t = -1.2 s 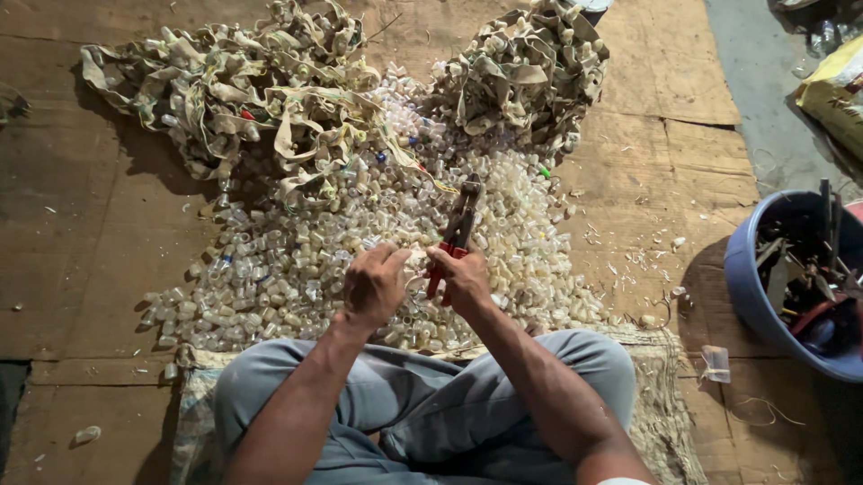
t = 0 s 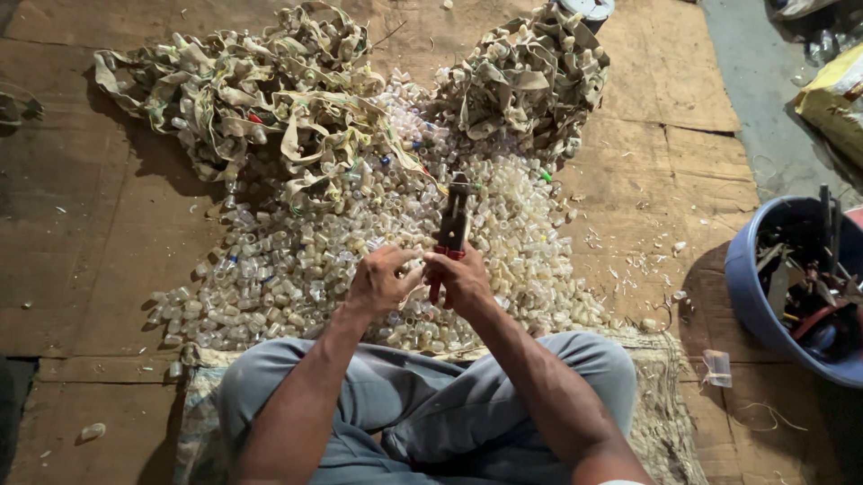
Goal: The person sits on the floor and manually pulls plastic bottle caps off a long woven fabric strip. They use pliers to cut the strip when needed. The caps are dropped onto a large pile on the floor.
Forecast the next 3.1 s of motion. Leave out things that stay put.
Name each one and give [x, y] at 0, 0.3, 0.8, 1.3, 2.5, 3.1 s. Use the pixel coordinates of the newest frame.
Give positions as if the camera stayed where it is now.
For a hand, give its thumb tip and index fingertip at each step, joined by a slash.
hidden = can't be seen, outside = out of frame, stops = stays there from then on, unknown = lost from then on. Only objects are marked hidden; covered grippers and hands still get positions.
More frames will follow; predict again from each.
red-handled pliers: [450, 238] [450, 250] [428, 261] [422, 263] [437, 257] [439, 258]
long woven fabric strip with caps: [413, 268] [412, 266] [404, 244] [395, 235] [401, 259] [401, 261]
left hand: [419, 270]/[420, 252] [418, 267]/[414, 250] [383, 241]/[377, 234] [357, 230]/[361, 225] [383, 244]/[390, 239] [384, 245]/[393, 241]
right hand: [430, 253]/[433, 248] [436, 249]/[435, 256] [427, 257]/[417, 269] [403, 287]/[396, 281] [459, 279]/[455, 276] [465, 276]/[459, 277]

